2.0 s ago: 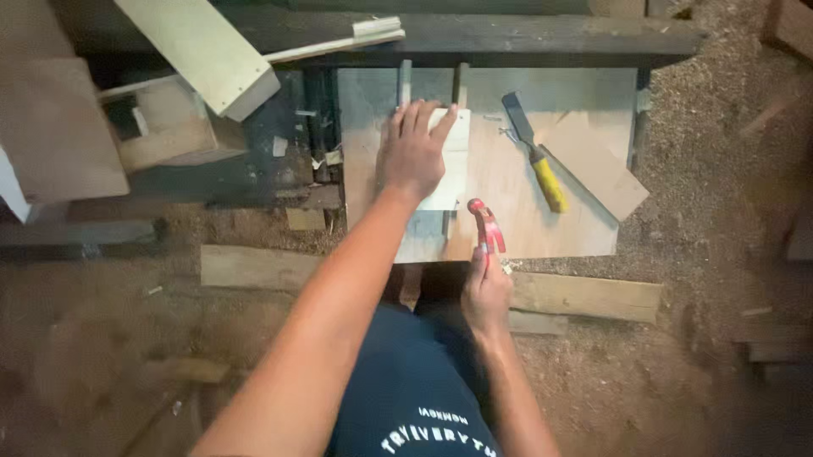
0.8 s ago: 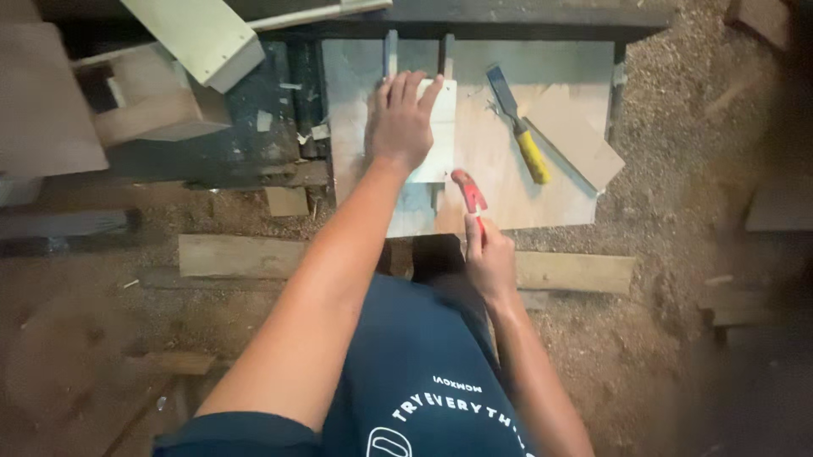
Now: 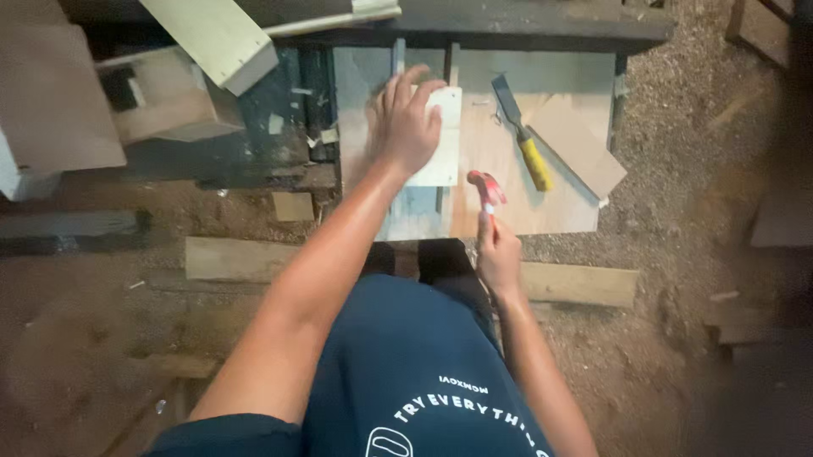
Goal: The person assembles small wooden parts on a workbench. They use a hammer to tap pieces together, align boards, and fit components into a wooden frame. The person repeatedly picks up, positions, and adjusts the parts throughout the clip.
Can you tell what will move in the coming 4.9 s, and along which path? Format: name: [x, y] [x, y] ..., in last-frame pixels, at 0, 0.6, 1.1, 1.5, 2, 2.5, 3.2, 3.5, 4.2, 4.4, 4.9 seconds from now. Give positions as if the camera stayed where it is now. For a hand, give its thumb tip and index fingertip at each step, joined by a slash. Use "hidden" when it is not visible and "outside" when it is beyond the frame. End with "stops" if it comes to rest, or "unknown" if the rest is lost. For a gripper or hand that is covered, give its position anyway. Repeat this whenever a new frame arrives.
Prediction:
red claw hammer: [488, 203] [486, 206] [520, 219] [474, 200] [479, 209] [511, 200] [502, 207] [504, 209] [513, 205] [510, 204] [500, 209]
wooden frame of two rails and a panel: [429, 135] [434, 140] [431, 138] [428, 136] [430, 139] [429, 138] [426, 138] [421, 144] [378, 135] [382, 141] [410, 148]
left hand: [434, 111]/[438, 86] [443, 149]/[447, 121] [438, 144]/[442, 121] [435, 144]/[442, 120] [434, 146]/[443, 124] [434, 147]/[442, 123] [457, 181]/[439, 117] [442, 186]/[431, 123] [332, 136]/[373, 121] [342, 145]/[373, 118] [370, 135]/[417, 131]
right hand: [485, 211]/[482, 235] [489, 220]/[482, 243] [508, 235]/[499, 222] [474, 212]/[472, 231] [481, 222]/[474, 210] [503, 224]/[491, 238] [500, 221]/[485, 245] [499, 224]/[485, 242] [508, 222]/[489, 239] [505, 219]/[488, 237] [497, 226]/[479, 242]

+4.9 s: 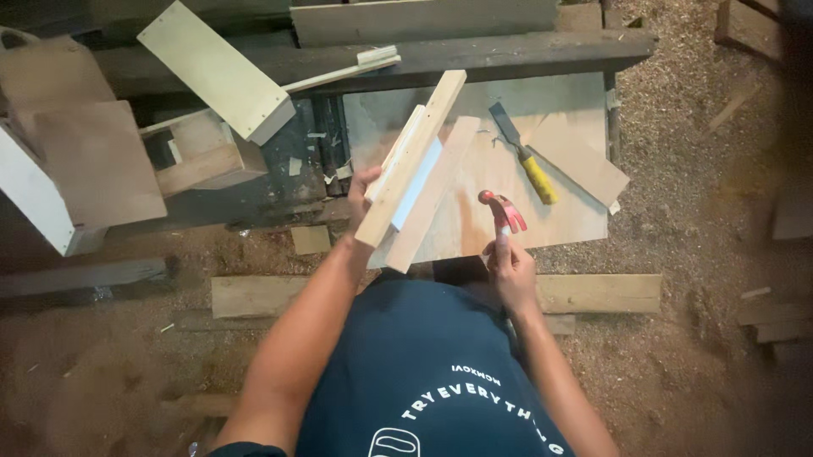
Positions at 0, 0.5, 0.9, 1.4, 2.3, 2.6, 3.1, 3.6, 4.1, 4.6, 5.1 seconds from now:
red claw hammer: [503, 221] [511, 217] [508, 218] [489, 215] [456, 218] [456, 221] [465, 216] [481, 220] [493, 194] [501, 187] [499, 178]
wooden frame of two rails and a panel: [414, 173] [422, 179] [424, 179] [419, 167] [429, 161] [428, 165] [426, 161] [421, 164] [411, 161] [414, 173] [413, 156]
left hand: [377, 164]/[419, 157] [380, 167]/[429, 156] [379, 172]/[428, 161] [442, 185]/[417, 142] [426, 145]/[389, 126] [425, 142]/[390, 127] [425, 141]/[389, 124] [422, 145]/[383, 120] [428, 206]/[398, 135] [402, 186]/[375, 171] [419, 182]/[396, 164]
right hand: [502, 237]/[488, 255] [508, 234]/[492, 250] [506, 233]/[488, 251] [487, 232]/[477, 247] [463, 223]/[457, 239] [460, 232]/[455, 257] [466, 231]/[466, 246] [484, 237]/[479, 262] [488, 207]/[495, 211] [497, 207]/[505, 194] [497, 195]/[504, 186]

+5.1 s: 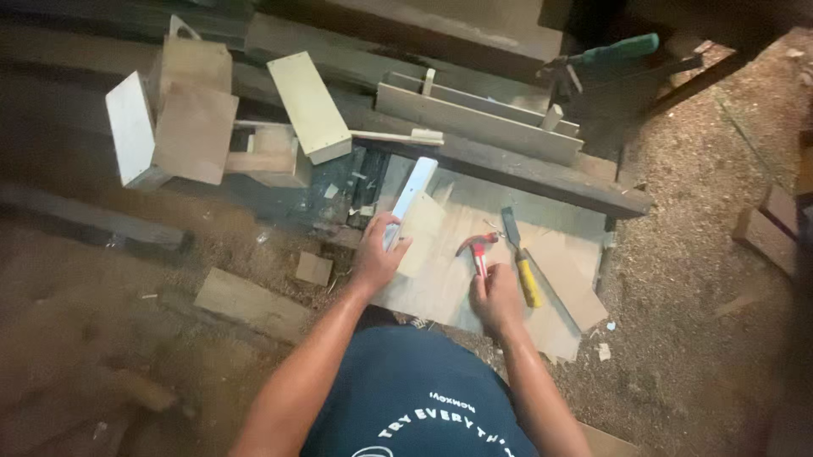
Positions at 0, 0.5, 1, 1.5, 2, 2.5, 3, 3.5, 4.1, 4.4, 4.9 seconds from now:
red claw hammer: [480, 260] [481, 264] [476, 266] [473, 267] [477, 262] [478, 263] [477, 244] stops
wooden frame of two rails and a panel: [412, 218] [419, 236] [404, 239] [400, 243] [406, 260] [409, 264] [417, 258] [419, 255] [414, 244] [405, 256] [399, 256]
left hand: [409, 241]/[396, 221] [405, 275]/[400, 244] [394, 274]/[399, 258] [377, 239]/[367, 214] [383, 258]/[366, 252] [387, 272]/[376, 269] [402, 269]/[384, 269] [397, 266]/[389, 267] [394, 258]/[404, 268] [384, 268]/[396, 256] [388, 266]/[395, 290]
right hand: [478, 278]/[488, 273] [479, 278]/[490, 275] [473, 280]/[484, 276] [469, 280]/[482, 275] [471, 276]/[483, 272] [474, 275]/[486, 270] [450, 282]/[458, 268] [458, 279]/[456, 260] [451, 269]/[451, 241] [468, 250]/[481, 230] [466, 251]/[462, 251]

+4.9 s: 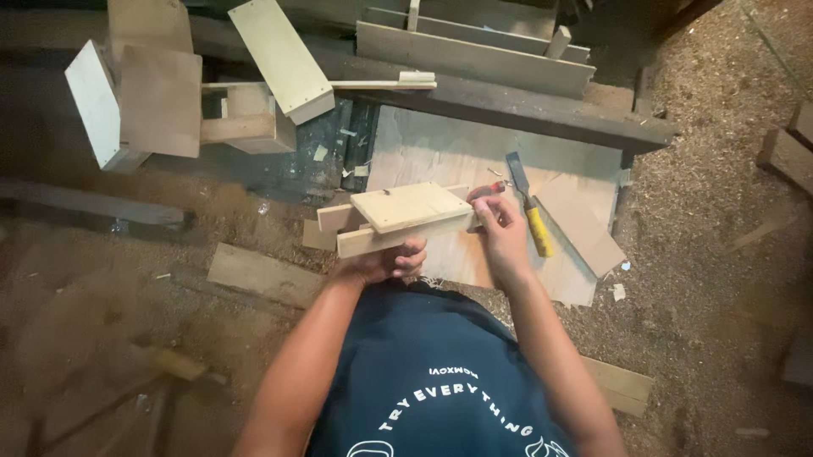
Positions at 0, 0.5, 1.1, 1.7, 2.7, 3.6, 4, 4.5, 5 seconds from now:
wooden frame of two rails and a panel: [406, 213] [412, 210] [409, 207] [408, 174] [422, 169] [335, 181] [340, 194] [343, 195] [354, 169]
left hand: [396, 225]/[405, 250] [397, 209]/[419, 233] [413, 212]/[447, 228] [438, 185]/[459, 194] [400, 169]/[390, 148] [349, 184]/[340, 170] [347, 197]/[340, 190] [350, 202]/[338, 186] [356, 187]/[359, 197]
right hand: [479, 204]/[474, 205] [484, 201]/[476, 204] [484, 200]/[476, 203] [466, 192]/[456, 159] [438, 195]/[451, 164] [375, 150]/[366, 155] [390, 115]/[383, 97] [391, 101]/[386, 94] [444, 196]/[435, 165]

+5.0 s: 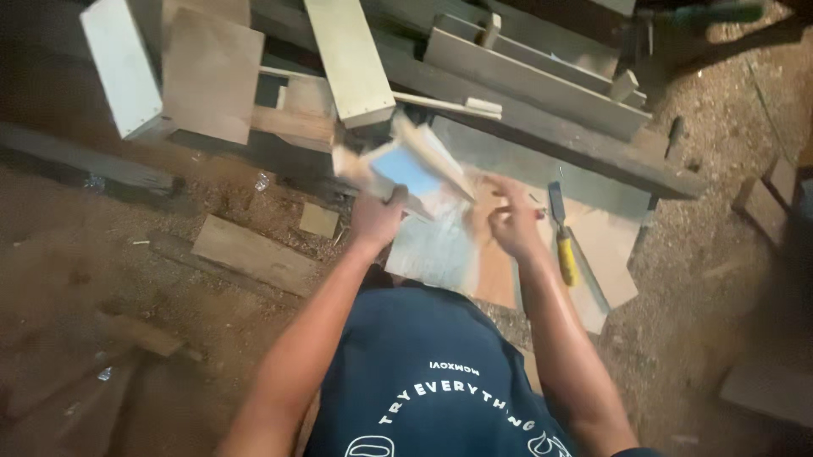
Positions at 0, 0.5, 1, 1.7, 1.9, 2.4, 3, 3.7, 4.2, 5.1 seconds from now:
wooden frame of two rails and a panel: [404, 170] [476, 191] [485, 197] [440, 204] [472, 197] [472, 169] [492, 162] [454, 179] [464, 190] [497, 166]
loose rectangular plywood board: [602, 258] [602, 258] [602, 258] [605, 237] [565, 221] [529, 178] [515, 214] [488, 186] [498, 196] [565, 167]
left hand: [405, 189]/[403, 199] [476, 229]/[456, 191] [476, 226]/[466, 200] [430, 229]/[422, 207] [459, 222]/[455, 176] [470, 211]/[459, 176] [485, 239]/[477, 195] [466, 204]/[453, 173] [465, 195]/[452, 176] [504, 191]/[496, 157]
right hand: [493, 211]/[490, 179] [490, 249]/[492, 244] [491, 258]/[493, 242] [576, 265]/[614, 254] [540, 257]/[568, 227] [498, 233]/[543, 199] [535, 248]/[565, 233] [485, 222]/[499, 207] [519, 209]/[509, 206] [538, 218]/[587, 187]

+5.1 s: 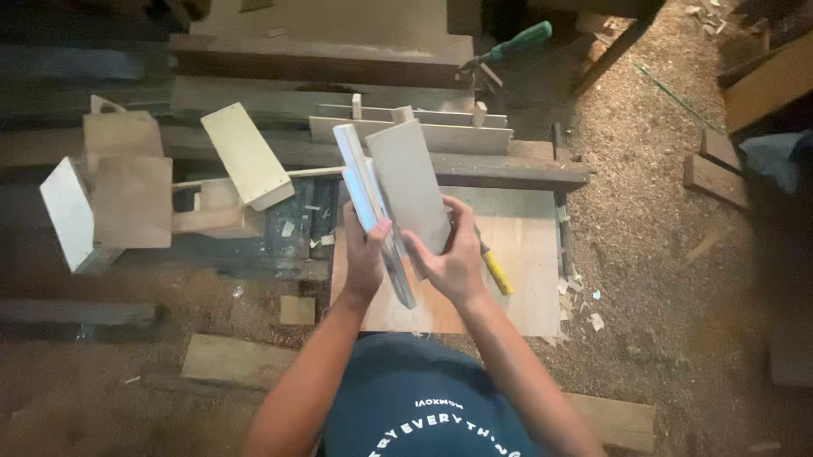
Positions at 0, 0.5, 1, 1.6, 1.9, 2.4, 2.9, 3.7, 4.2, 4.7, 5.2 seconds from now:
wooden frame of two rails and a panel: [372, 203] [364, 206] [364, 214] [374, 216] [373, 219] [413, 215] [408, 224] [408, 227] [405, 226] [405, 228] [398, 230]
loose rectangular plywood board: [409, 188] [370, 206] [364, 212] [374, 216] [371, 219] [366, 211] [369, 222] [388, 230] stops
left hand: [382, 221]/[372, 197] [352, 227]/[355, 202] [349, 230]/[352, 210] [343, 220]/[360, 211] [338, 225]/[358, 214] [365, 222]/[363, 217] [392, 225]/[372, 230] [394, 228]/[394, 227] [393, 227]/[393, 220] [394, 228]/[391, 223] [386, 229]/[388, 225]
right hand: [406, 235]/[440, 198] [398, 263]/[409, 220] [400, 266]/[401, 240] [413, 271]/[416, 276] [411, 269]/[410, 262] [422, 267]/[418, 252] [423, 282]/[426, 258] [405, 287]/[421, 241] [402, 286]/[419, 240] [402, 287]/[419, 240] [395, 289]/[410, 241]

